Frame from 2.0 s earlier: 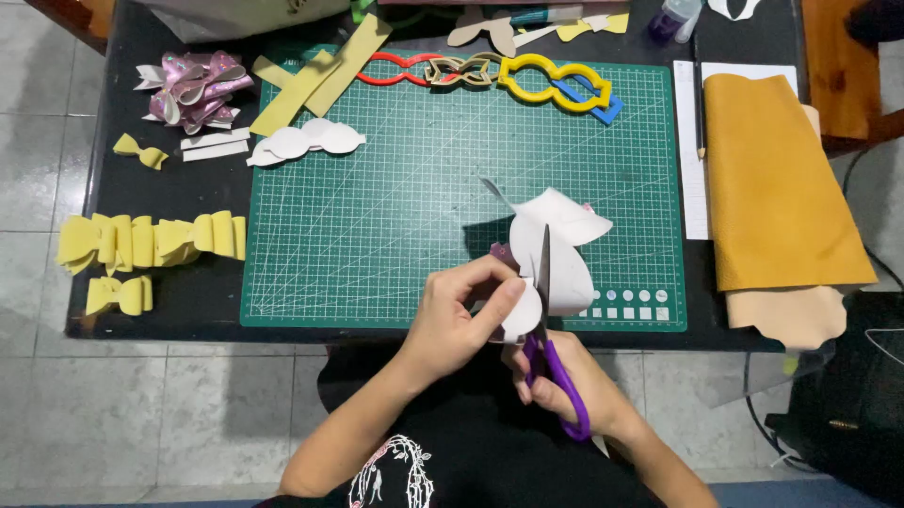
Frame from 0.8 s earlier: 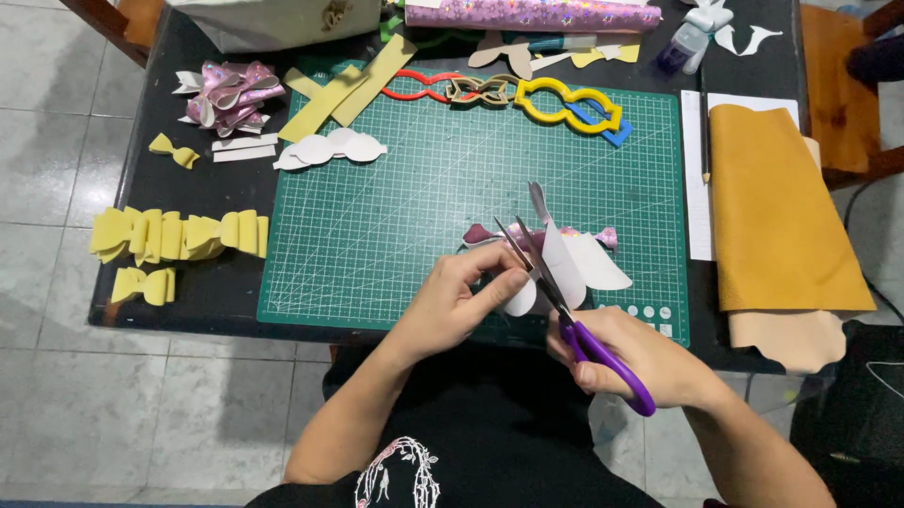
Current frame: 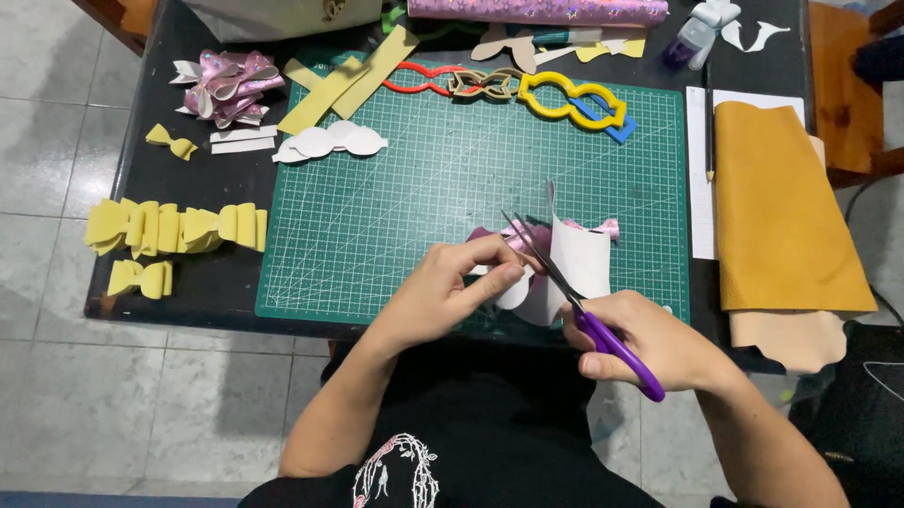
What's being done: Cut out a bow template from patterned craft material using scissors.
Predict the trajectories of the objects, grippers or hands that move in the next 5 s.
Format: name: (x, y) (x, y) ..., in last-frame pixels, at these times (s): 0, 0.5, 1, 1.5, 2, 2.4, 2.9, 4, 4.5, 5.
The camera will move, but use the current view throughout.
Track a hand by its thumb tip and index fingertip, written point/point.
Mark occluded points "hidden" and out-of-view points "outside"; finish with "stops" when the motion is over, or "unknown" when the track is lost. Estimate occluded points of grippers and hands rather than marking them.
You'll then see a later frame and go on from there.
purple-handled scissors: (576, 303) (588, 293) (595, 294) (626, 295) (612, 308) (577, 384) (545, 360) (546, 352) stops
pink glitter craft sheet with white back: (576, 265) (547, 249) (547, 249) (547, 249) (552, 244) (542, 236) (550, 250) (557, 252) stops
white bow cutout: (514, 288) (357, 139) (342, 135) (332, 133) stops
left hand: (523, 267)/(517, 278) (339, 124)/(349, 131) (383, 111)/(372, 84) (471, 187)/(478, 203) (522, 246)/(523, 254) (511, 277)/(510, 289) (524, 296)/(520, 308) (535, 307)/(532, 318) (535, 306)/(532, 319) (530, 288)/(526, 297)
right hand: (563, 367)/(596, 351) (562, 340)/(565, 330) (576, 338)/(565, 327) (609, 342)/(583, 320) (580, 337)/(579, 350) (560, 435)/(578, 432) (528, 397)/(542, 402) (525, 396)/(539, 394) stops

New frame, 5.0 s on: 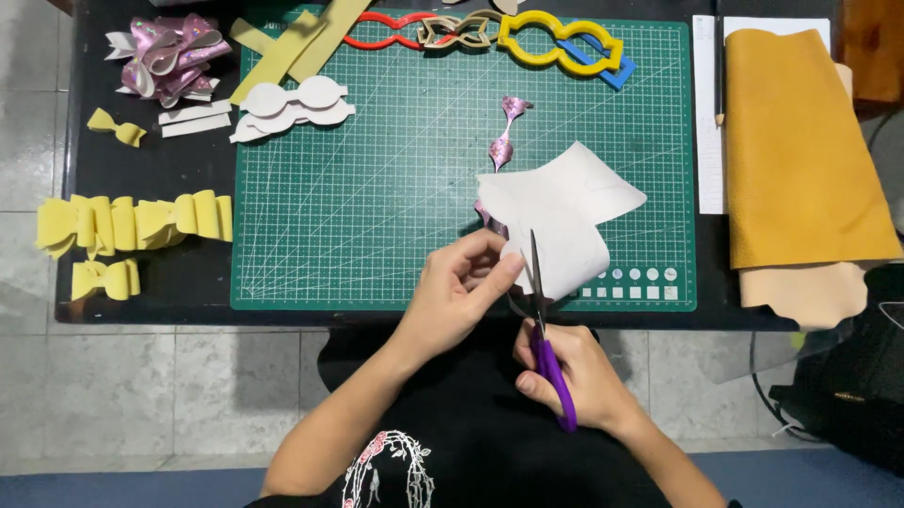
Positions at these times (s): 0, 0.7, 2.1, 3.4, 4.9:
purple-handled scissors: (541, 327) (544, 315) (544, 305) (541, 312) (548, 317)
pink glitter craft sheet with white back: (555, 214) (556, 194) (553, 181) (566, 187) (593, 209)
left hand: (519, 262)/(516, 271) (524, 269)/(512, 286) (524, 262)/(480, 294) (521, 269)/(476, 304) (521, 268)/(517, 289)
right hand: (518, 379)/(538, 371) (525, 373)/(518, 359) (529, 363)/(523, 349) (528, 379)/(526, 357) (535, 383)/(538, 366)

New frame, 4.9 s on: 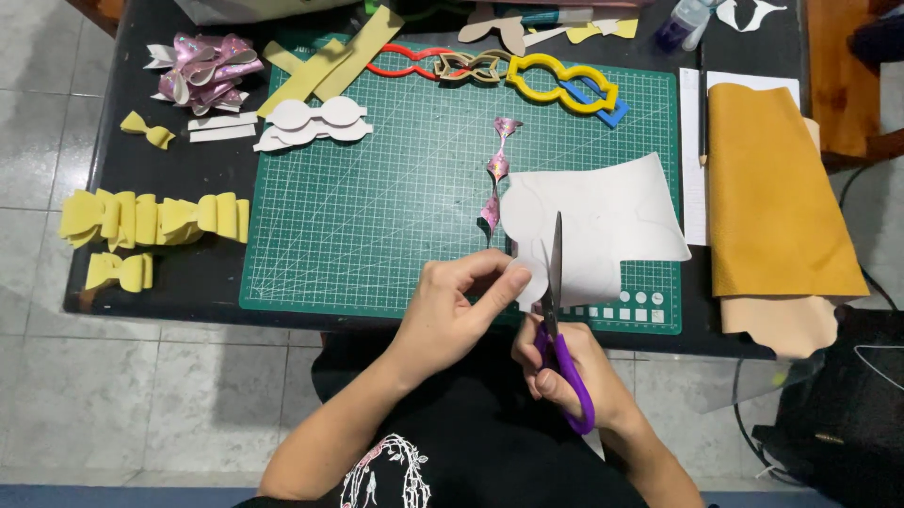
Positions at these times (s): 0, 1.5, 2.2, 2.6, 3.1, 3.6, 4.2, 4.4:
purple-handled scissors: (549, 322) (556, 332) (560, 329) (566, 330) (567, 327) (568, 326) (542, 331) (540, 337)
pink glitter craft sheet with white back: (590, 229) (590, 257) (592, 261) (590, 262) (594, 262) (591, 260) (583, 247) (583, 248)
white bow cutout: (530, 282) (529, 291) (529, 299) (528, 305) (531, 311) (534, 308) (529, 294) (529, 296)
right hand: (538, 378)/(538, 370) (543, 386)/(558, 376) (554, 388)/(563, 369) (558, 390)/(575, 372) (552, 389)/(574, 364) (544, 385)/(572, 362) (519, 379)/(517, 370) (520, 380)/(502, 373)

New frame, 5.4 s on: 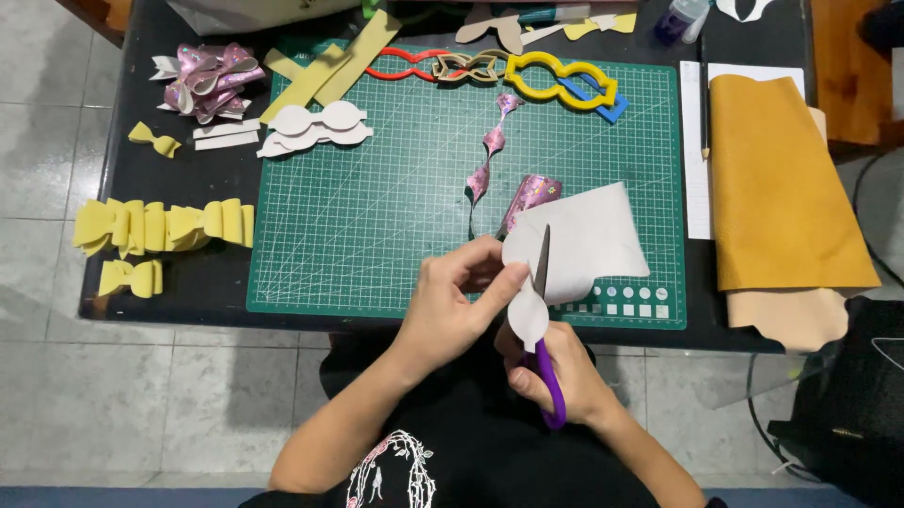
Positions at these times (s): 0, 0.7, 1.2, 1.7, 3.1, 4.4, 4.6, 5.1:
purple-handled scissors: (540, 340) (542, 346) (541, 346) (542, 316) (550, 317) stops
pink glitter craft sheet with white back: (579, 241) (587, 240) (588, 240) (579, 214) (591, 220) (609, 253) (608, 253) (612, 261)
white bow cutout: (525, 291) (529, 291) (530, 290) (551, 292) (548, 300) (535, 304) (531, 303) (530, 297)
left hand: (525, 269)/(513, 284) (527, 275)/(511, 293) (525, 274)/(519, 285) (529, 273)/(535, 259) (526, 277)/(540, 263) (530, 273)/(495, 298) (529, 273)/(506, 296) (530, 260)/(526, 285)
right hand: (513, 374)/(513, 366) (515, 376)/(520, 367) (514, 374)/(531, 366) (527, 373)/(522, 358) (538, 375)/(528, 363) (539, 378)/(532, 380) (534, 374)/(540, 382) (526, 371)/(535, 370)

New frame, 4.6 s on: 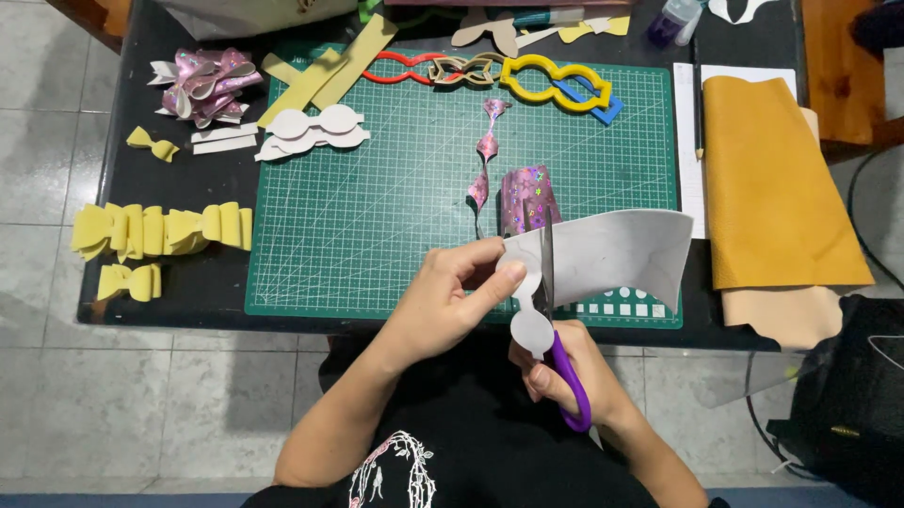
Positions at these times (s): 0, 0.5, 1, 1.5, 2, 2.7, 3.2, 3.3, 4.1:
purple-handled scissors: (548, 313) (547, 316) (549, 312) (552, 313) (558, 313) (564, 314) (568, 316) (568, 316) (556, 320)
pink glitter craft sheet with white back: (600, 248) (604, 257) (606, 270) (604, 276) (601, 282) (582, 283) stops
left hand: (522, 270)/(500, 293) (524, 257)/(520, 282) (531, 263)/(517, 292) (532, 265)/(515, 294) (535, 271)/(510, 300) (535, 275)/(520, 304) (532, 284)/(517, 309) (535, 284)/(517, 312) (534, 274)/(532, 300)
right hand: (529, 369)/(536, 379) (521, 368)/(531, 367) (532, 365)/(533, 363) (535, 367)/(545, 369) (551, 370)/(554, 362) (540, 374)/(557, 359) (547, 385)/(570, 364) (543, 383)/(571, 366) (534, 380)/(558, 366)

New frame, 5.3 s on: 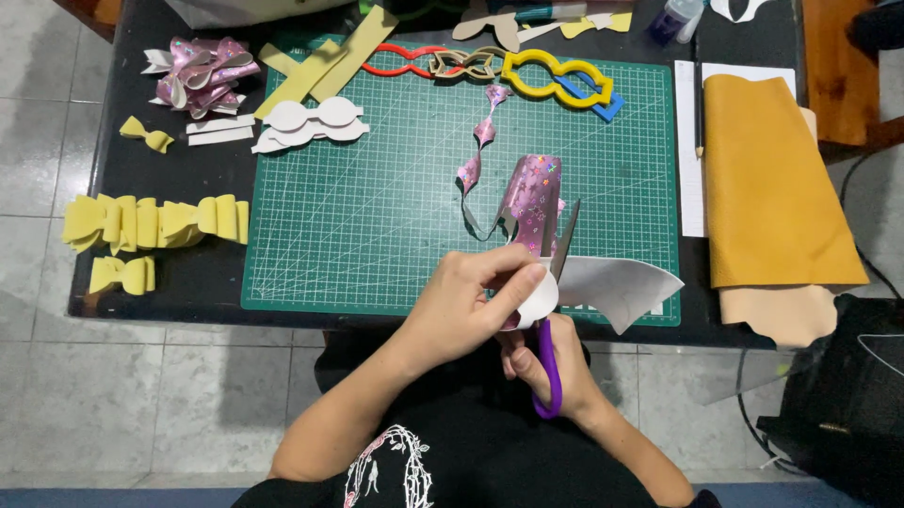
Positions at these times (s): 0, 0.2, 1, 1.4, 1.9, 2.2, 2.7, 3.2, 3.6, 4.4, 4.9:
purple-handled scissors: (545, 319) (545, 318) (584, 296) (589, 291) (638, 266) (689, 284) (679, 291) (673, 283) (624, 251) (610, 258) (611, 269)
pink glitter craft sheet with white back: (582, 277) (582, 275) (560, 270) (558, 270) (532, 240) (532, 240) (532, 240) (545, 247) (526, 258) (505, 237) (502, 225)
white bow cutout: (537, 298) (537, 297) (522, 271) (523, 268) (464, 163) (331, 91) (298, 107) stops
left hand: (541, 274)/(534, 291) (540, 271)/(535, 289) (536, 248)/(531, 260) (542, 245)/(527, 257) (461, 169)/(476, 150) (341, 64)/(330, 72) (471, 149)/(428, 142) (531, 274)/(505, 260) (481, 279)/(463, 272) (554, 331)/(519, 298) (556, 273)/(519, 308)
right hand: (513, 353)/(519, 365) (515, 353)/(519, 366) (570, 370)/(593, 341) (572, 359)/(607, 338) (581, 311)/(605, 310) (648, 317)/(636, 318) (635, 313)/(631, 316) (624, 289)/(621, 309) (586, 276)/(581, 264) (555, 282)/(551, 285) (553, 288)/(555, 287)

